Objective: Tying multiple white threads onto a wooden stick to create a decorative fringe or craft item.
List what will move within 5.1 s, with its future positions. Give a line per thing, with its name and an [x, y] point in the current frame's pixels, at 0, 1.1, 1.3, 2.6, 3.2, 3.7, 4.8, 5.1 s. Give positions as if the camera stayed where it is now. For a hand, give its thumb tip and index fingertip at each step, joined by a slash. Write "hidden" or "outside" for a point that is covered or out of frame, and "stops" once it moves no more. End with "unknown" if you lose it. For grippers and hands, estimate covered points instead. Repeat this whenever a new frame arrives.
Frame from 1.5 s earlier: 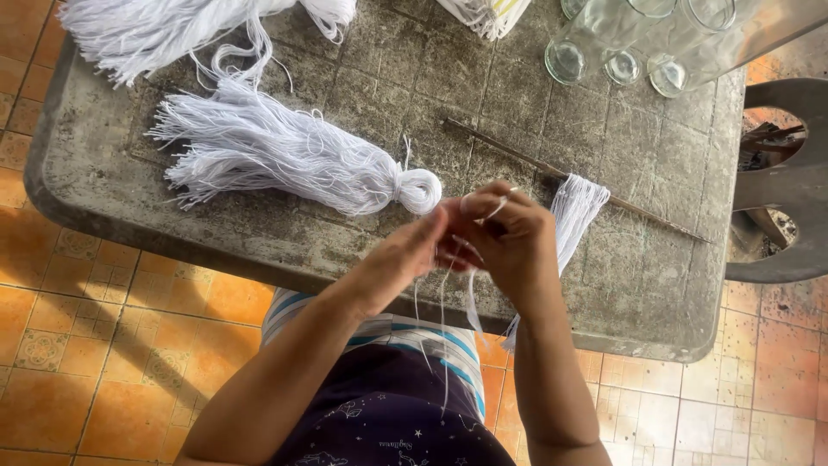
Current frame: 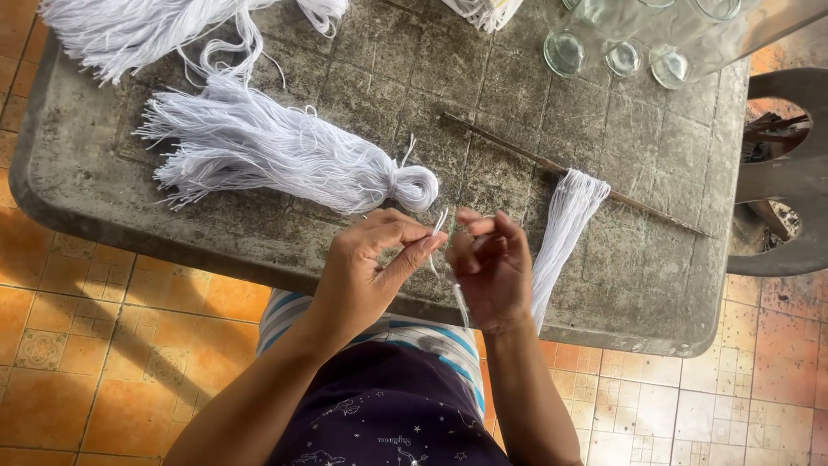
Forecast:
small bunch of white threads: [446, 252] [452, 251] [471, 247] [443, 225] [450, 266] [458, 254] [478, 240] [469, 235]
left hand: [437, 239]/[438, 244] [433, 224]/[444, 205] [438, 273]/[452, 247] [405, 229]/[404, 223] [447, 268]/[447, 253] [450, 246]/[452, 225] [466, 242]/[470, 238] [451, 230]/[459, 230]
right hand: [498, 214]/[467, 227] [422, 246]/[418, 246] [488, 218]/[476, 222] [424, 226]/[420, 218] [463, 268]/[463, 259] [456, 249]/[460, 243] [469, 234]/[491, 229] [469, 228]/[487, 229]

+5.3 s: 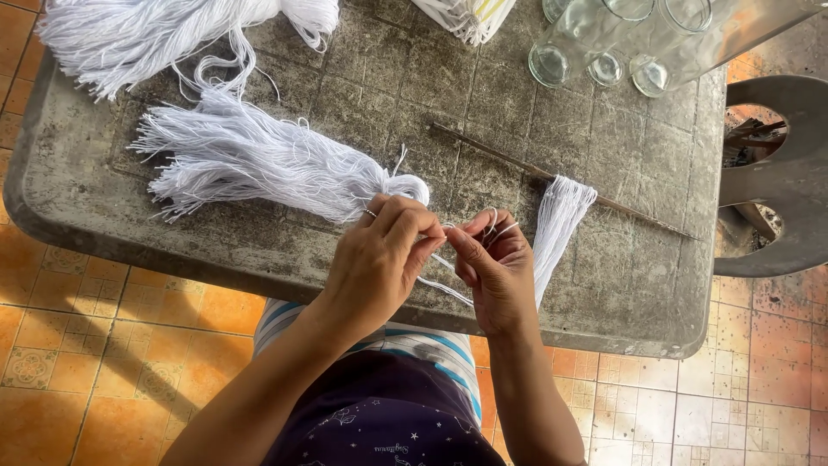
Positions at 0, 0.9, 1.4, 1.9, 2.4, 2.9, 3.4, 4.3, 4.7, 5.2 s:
small bunch of white threads: [455, 238] [421, 247] [425, 244] [417, 248] [421, 247] [433, 250] [433, 241] [444, 239] stops
left hand: [435, 231]/[434, 234] [396, 226]/[399, 213] [409, 237]/[410, 222] [397, 224]/[406, 211] [386, 220]/[401, 202] [421, 257]/[421, 253] [419, 225]/[418, 215] [429, 245]/[433, 249] [426, 246]/[424, 245] [423, 258]/[420, 257]
right hand: [454, 228]/[474, 229] [431, 248]/[430, 248] [417, 247]/[415, 241] [428, 244]/[419, 247] [431, 248]/[427, 251] [430, 255]/[424, 235] [439, 241]/[430, 265] [474, 221]/[462, 228] [457, 233]/[446, 216] [442, 236]/[445, 210]

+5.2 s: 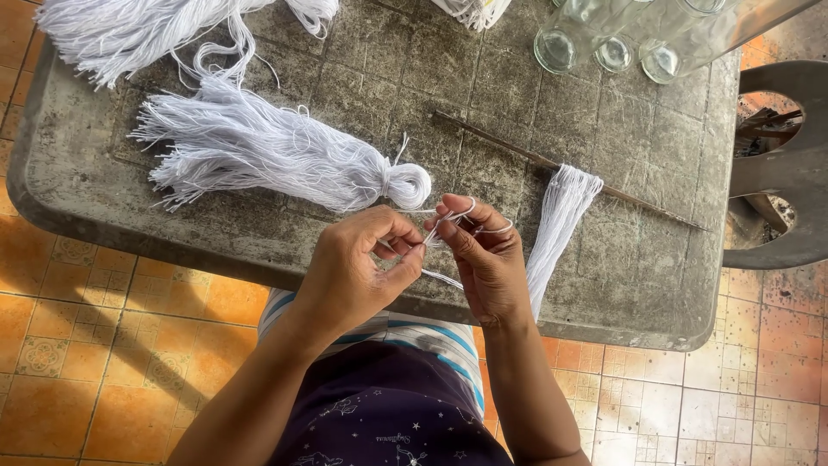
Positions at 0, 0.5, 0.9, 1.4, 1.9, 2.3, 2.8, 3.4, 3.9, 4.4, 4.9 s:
small bunch of white threads: [441, 228] [440, 225] [440, 224] [445, 230] [443, 226] [452, 220] [444, 231] [452, 231] [460, 223] [434, 227] [437, 242]
left hand: [423, 248]/[420, 247] [418, 244]/[411, 244] [407, 238]/[405, 241] [408, 262]/[413, 265] [399, 237]/[414, 236] [422, 233]/[429, 228] [433, 241]/[431, 241] [428, 264]/[424, 273] [334, 242]/[332, 239] [453, 269]/[454, 234] [447, 261]/[455, 242]
right hand: [443, 227]/[446, 201] [427, 240]/[444, 194] [423, 241]/[442, 191] [428, 247]/[438, 195] [420, 257]/[439, 188] [452, 244]/[452, 183] [461, 256]/[436, 197] [489, 227]/[454, 200] [499, 214]/[486, 220] [451, 235]/[413, 238] [447, 222]/[402, 209]

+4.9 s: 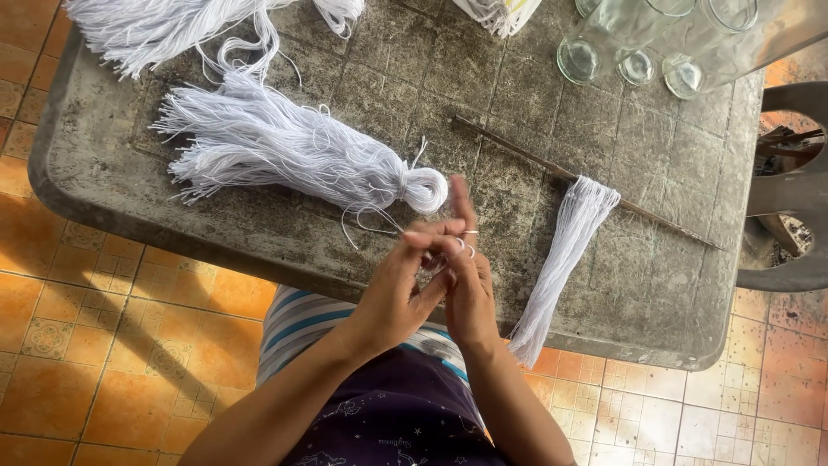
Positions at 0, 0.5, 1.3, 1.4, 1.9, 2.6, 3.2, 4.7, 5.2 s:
small bunch of white threads: [455, 249] [447, 235] [461, 207] [462, 208] [479, 249] [612, 268] [493, 251] [460, 246] [467, 246]
left hand: [465, 268]/[473, 249] [393, 230]/[392, 226] [412, 192]/[406, 192] [413, 192]/[408, 193] [408, 187]/[420, 188] [405, 244]/[416, 259] [390, 198]/[385, 189] [439, 259]/[442, 256] [447, 258]/[444, 265]
right hand: [466, 228]/[420, 213] [491, 208]/[487, 196] [426, 205]/[436, 194] [424, 204]/[436, 193] [495, 217]/[492, 214] [649, 229]/[656, 226] [439, 246]/[439, 251] [473, 224]/[453, 215] [453, 240]/[432, 226]

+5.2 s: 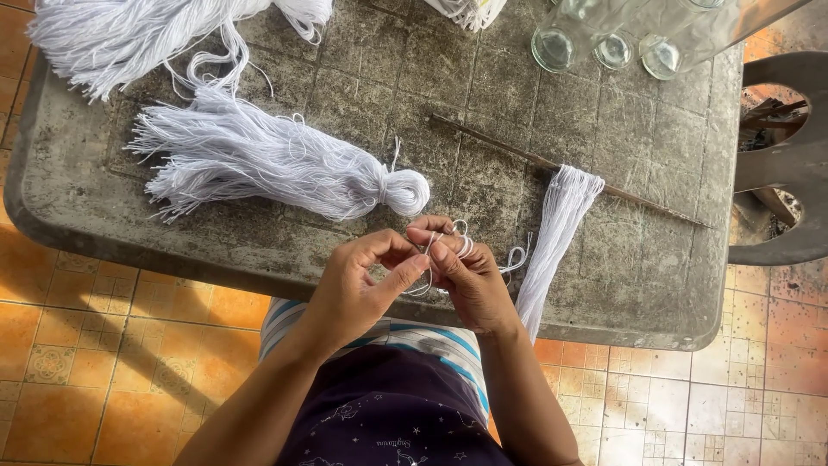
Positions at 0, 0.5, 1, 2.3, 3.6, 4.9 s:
small bunch of white threads: [446, 246] [449, 250] [525, 236] [476, 242] [462, 257] [438, 266]
left hand: [424, 259]/[424, 267] [416, 265]/[424, 254] [354, 238]/[362, 223] [394, 273]/[400, 275] [436, 228]/[431, 234] [403, 223]/[407, 230]
right hand: [434, 241]/[413, 228] [465, 220]/[446, 213] [614, 200]/[602, 193] [420, 241]/[421, 228] [441, 245]/[448, 243] [439, 248]/[434, 245]

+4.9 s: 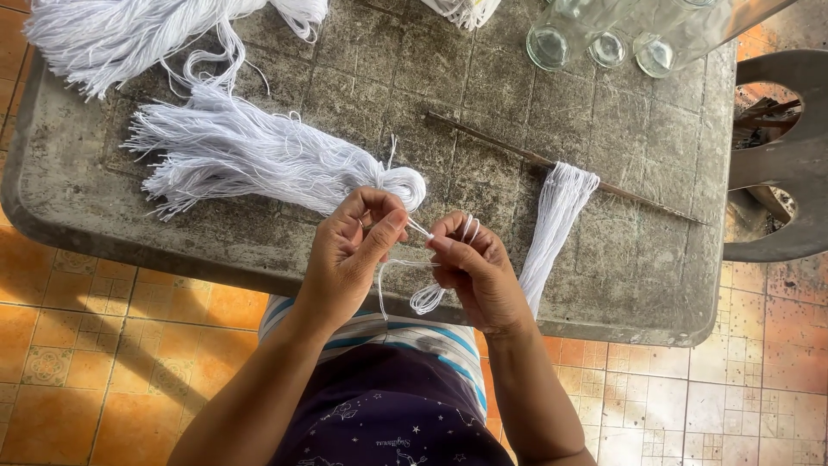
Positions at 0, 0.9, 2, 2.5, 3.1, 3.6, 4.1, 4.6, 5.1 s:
small bunch of white threads: [435, 259] [426, 267] [454, 206] [442, 201] [515, 236] [523, 241] [498, 262] [471, 247] [464, 239]
left hand: [400, 216]/[403, 223] [408, 239]/[408, 242] [392, 197]/[385, 197] [505, 361]/[508, 346] [469, 228]/[475, 211] [352, 217]/[360, 228] [475, 285]/[494, 233] [391, 257]/[408, 244] [351, 233]/[357, 219]
right hand: [436, 241]/[431, 239] [416, 254]/[425, 281] [417, 209]/[416, 201] [421, 208]/[414, 196] [466, 253]/[468, 242] [623, 201]/[609, 208] [531, 230]/[522, 231] [466, 244]/[499, 248] [437, 247]/[435, 256]

